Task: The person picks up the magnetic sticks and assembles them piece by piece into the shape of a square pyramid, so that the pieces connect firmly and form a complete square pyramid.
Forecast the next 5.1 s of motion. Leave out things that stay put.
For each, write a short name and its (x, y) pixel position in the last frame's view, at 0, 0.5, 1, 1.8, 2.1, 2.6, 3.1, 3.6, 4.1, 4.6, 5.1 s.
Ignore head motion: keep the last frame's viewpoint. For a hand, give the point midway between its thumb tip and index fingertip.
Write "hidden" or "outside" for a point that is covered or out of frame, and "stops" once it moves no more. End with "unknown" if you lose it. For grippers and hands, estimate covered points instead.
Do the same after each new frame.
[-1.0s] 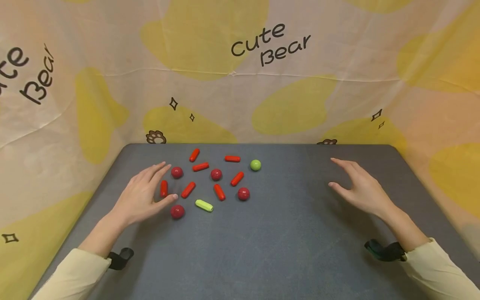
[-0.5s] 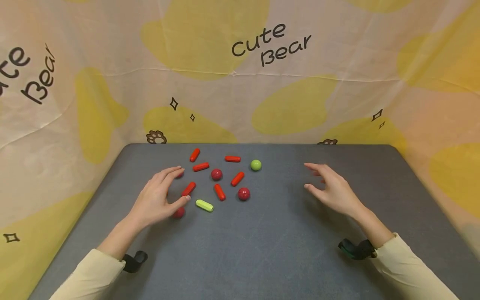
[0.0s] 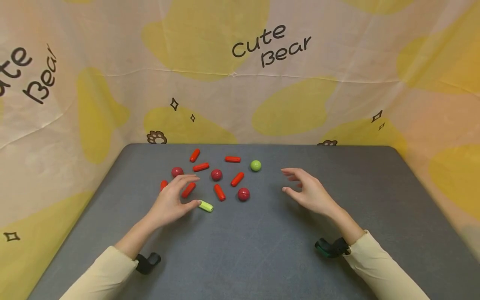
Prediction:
light green magnetic stick: (205, 206) (205, 206) (205, 205) (208, 205) (209, 205) (211, 204) (216, 201) (230, 198) (245, 197) (260, 197) (264, 197)
red magnetic ball: (244, 194) (244, 194) (244, 194) (244, 194) (244, 193) (244, 192) (253, 191) (269, 191) (279, 193) stops
left hand: (196, 192) (206, 198) (208, 204) (212, 206) (213, 206) (215, 205) (221, 202) (234, 199) (248, 198) (262, 197) (265, 197)
right hand: (280, 181) (262, 188) (250, 192) (241, 192) (239, 193) (239, 193) (247, 192) (265, 191) (276, 193) stops

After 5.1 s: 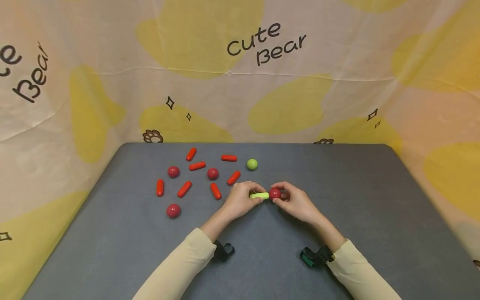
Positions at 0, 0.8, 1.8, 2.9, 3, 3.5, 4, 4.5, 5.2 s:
red magnetic ball: (173, 211) (173, 211) (173, 211) (177, 208) (181, 207) (204, 201) (229, 197) (241, 198) (243, 198)
left hand: (261, 196) (249, 196) (170, 203) (178, 209) (181, 207) (205, 202) (229, 197) (240, 198) (243, 199)

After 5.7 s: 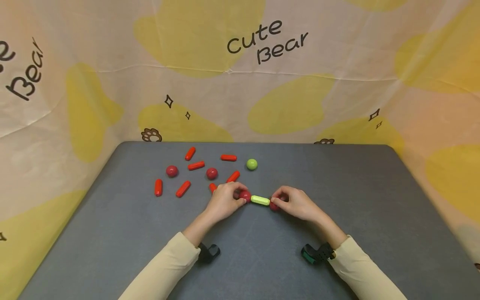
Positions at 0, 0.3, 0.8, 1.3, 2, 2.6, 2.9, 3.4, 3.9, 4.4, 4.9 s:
light green magnetic stick: (260, 200) (264, 202) (269, 206) (269, 205) (272, 205) stops
red magnetic ball: (275, 203) (277, 210) (278, 221) stops
red magnetic ball: (245, 197) (250, 194) (261, 193) (263, 193) (268, 192) stops
red magnetic stick: (213, 188) (213, 188) (213, 188) (213, 188) (213, 188) (215, 192) (215, 193) (216, 194) (225, 194) (245, 192) (256, 191)
left hand: (244, 195) (249, 193) (258, 192) (256, 190) (220, 185) (218, 192) (218, 194) (216, 195) (225, 195) (245, 193) (255, 193)

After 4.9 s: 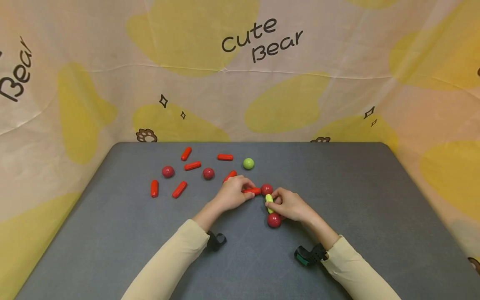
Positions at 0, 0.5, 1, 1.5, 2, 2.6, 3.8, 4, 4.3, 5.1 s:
light green magnetic ball: (248, 164) (248, 164) (248, 164) (248, 164) (248, 164) (248, 164) (250, 166) (251, 167) (247, 173) (240, 192)
left hand: (252, 192) (252, 191) (253, 191) (253, 191) (249, 188) (251, 167) (251, 165) (252, 166) (249, 172) (240, 192)
right hand: (266, 203) (268, 198) (264, 189) stops

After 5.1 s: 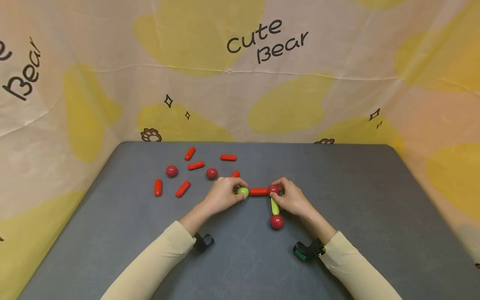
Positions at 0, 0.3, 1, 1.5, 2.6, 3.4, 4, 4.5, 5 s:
light green magnetic stick: (275, 206) (275, 206) (270, 216) (269, 217) (266, 218) stops
red magnetic ball: (277, 223) (276, 222) (262, 231) (258, 230) (249, 220) (247, 216) stops
red magnetic ball: (274, 191) (273, 191) (279, 203) (278, 204) (281, 214) stops
red magnetic stick: (259, 192) (258, 192) (265, 196) (265, 196) (274, 199) stops
light green magnetic ball: (243, 193) (243, 193) (252, 187) (254, 187) (269, 186) stops
red magnetic stick: (235, 175) (235, 175) (235, 175) (235, 175) (235, 175) (235, 175) (234, 177) (235, 178) (246, 182)
left hand: (244, 192) (244, 192) (251, 186) (251, 186) (249, 222) (239, 182) (237, 176) (235, 178) (245, 181)
right hand: (269, 191) (269, 191) (275, 203) stops

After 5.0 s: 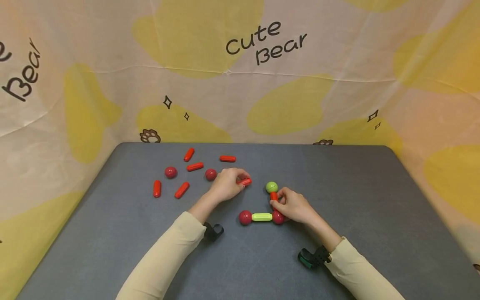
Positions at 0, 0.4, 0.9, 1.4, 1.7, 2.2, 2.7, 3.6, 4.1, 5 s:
red magnetic stick: (245, 182) (253, 186) (258, 188) (258, 188) (258, 189) (258, 188) (258, 188) (254, 193) stops
left hand: (244, 182) (253, 185) (257, 187) (258, 187) (256, 186) (245, 203) (246, 218) (242, 223) (231, 197) (212, 169)

